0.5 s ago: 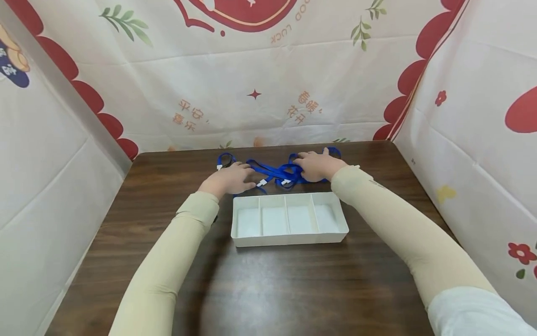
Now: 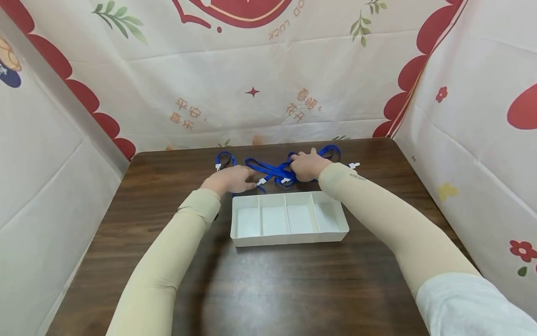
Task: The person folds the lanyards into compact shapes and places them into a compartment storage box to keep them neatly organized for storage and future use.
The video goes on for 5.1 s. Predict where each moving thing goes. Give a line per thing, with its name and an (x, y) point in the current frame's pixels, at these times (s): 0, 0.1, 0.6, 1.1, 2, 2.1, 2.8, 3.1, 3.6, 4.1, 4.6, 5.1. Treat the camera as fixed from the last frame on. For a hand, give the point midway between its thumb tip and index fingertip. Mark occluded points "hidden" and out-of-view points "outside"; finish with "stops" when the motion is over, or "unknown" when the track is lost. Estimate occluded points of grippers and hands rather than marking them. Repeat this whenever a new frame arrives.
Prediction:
blue lanyard with white clip: (268, 170) (268, 170) (274, 166) (275, 149) (270, 141) (271, 139) (295, 163) (295, 168) (299, 170) (302, 170) (301, 168) (298, 172)
left hand: (265, 182) (265, 181) (266, 166) (272, 122) (279, 139) (279, 142) (302, 167) (303, 172) (310, 175) (313, 178) (308, 165) (301, 157)
right hand: (304, 171) (304, 172) (301, 156) (290, 134) (282, 127) (283, 122) (299, 142) (301, 146) (303, 151) (304, 153) (303, 149) (299, 152)

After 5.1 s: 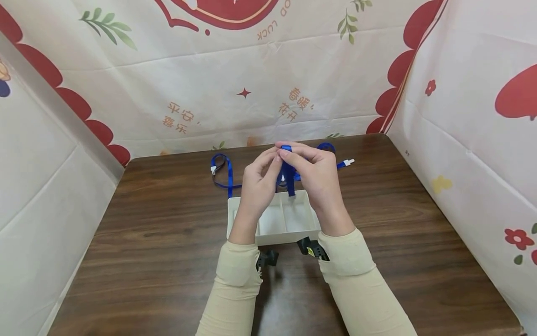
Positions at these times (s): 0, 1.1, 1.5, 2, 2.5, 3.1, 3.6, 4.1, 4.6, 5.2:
right hand: (289, 149) (294, 148) (294, 150) (293, 150) (293, 148) (295, 148) (300, 147) (297, 148) (301, 148) (292, 167)

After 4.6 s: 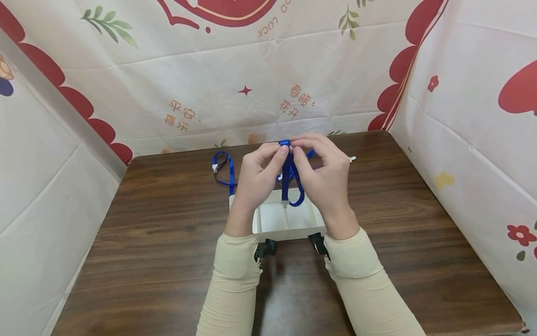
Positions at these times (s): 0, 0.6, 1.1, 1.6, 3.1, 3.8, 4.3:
blue lanyard with white clip: (288, 173) (281, 172) (279, 176) (276, 171) (272, 163) (269, 161) (280, 154)
left hand: (298, 151) (296, 148) (297, 151) (289, 149) (285, 144) (281, 142) (286, 144)
right hand: (302, 145) (293, 164) (286, 170) (286, 178) (293, 177) (297, 173) (303, 164)

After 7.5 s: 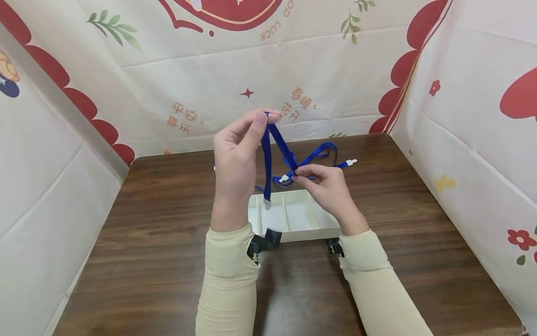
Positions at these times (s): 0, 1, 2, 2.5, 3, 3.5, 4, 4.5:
blue lanyard with white clip: (275, 146) (274, 137) (272, 137) (275, 141) (279, 137) (280, 141) (283, 141) (290, 152)
left hand: (280, 116) (273, 93) (274, 94) (287, 93) (290, 97) (287, 108) (290, 114) (299, 138)
right hand: (303, 176) (306, 183) (304, 188) (283, 190) (290, 187) (296, 195) (298, 193) (305, 183)

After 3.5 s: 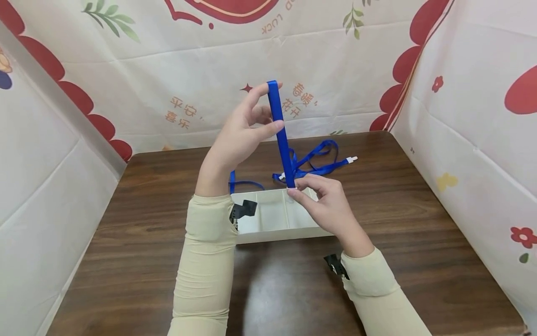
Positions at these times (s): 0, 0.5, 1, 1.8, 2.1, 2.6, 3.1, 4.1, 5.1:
blue lanyard with white clip: (282, 136) (285, 137) (292, 147) (314, 177) (315, 173) (300, 158) (294, 157) (294, 158) (292, 162)
left hand: (290, 102) (293, 109) (302, 132) (322, 168) (317, 165) (304, 148) (299, 140) stops
right hand: (298, 191) (300, 190) (307, 180) (321, 162) (330, 159) (310, 172) (305, 174) (303, 173) (301, 185)

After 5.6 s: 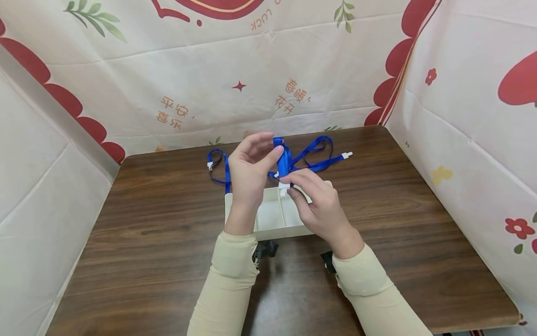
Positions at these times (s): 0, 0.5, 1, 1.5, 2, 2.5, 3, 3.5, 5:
blue lanyard with white clip: (284, 164) (291, 163) (296, 162) (297, 163) (299, 163) (312, 156) (322, 165) (326, 190) (324, 209)
left hand: (286, 141) (296, 156) (300, 159) (302, 160) (301, 162) (286, 165) (257, 191) (247, 210) unknown
right hand: (293, 184) (299, 176) (303, 169) (306, 166) (306, 169) (321, 162) (333, 172) (336, 194) (330, 213)

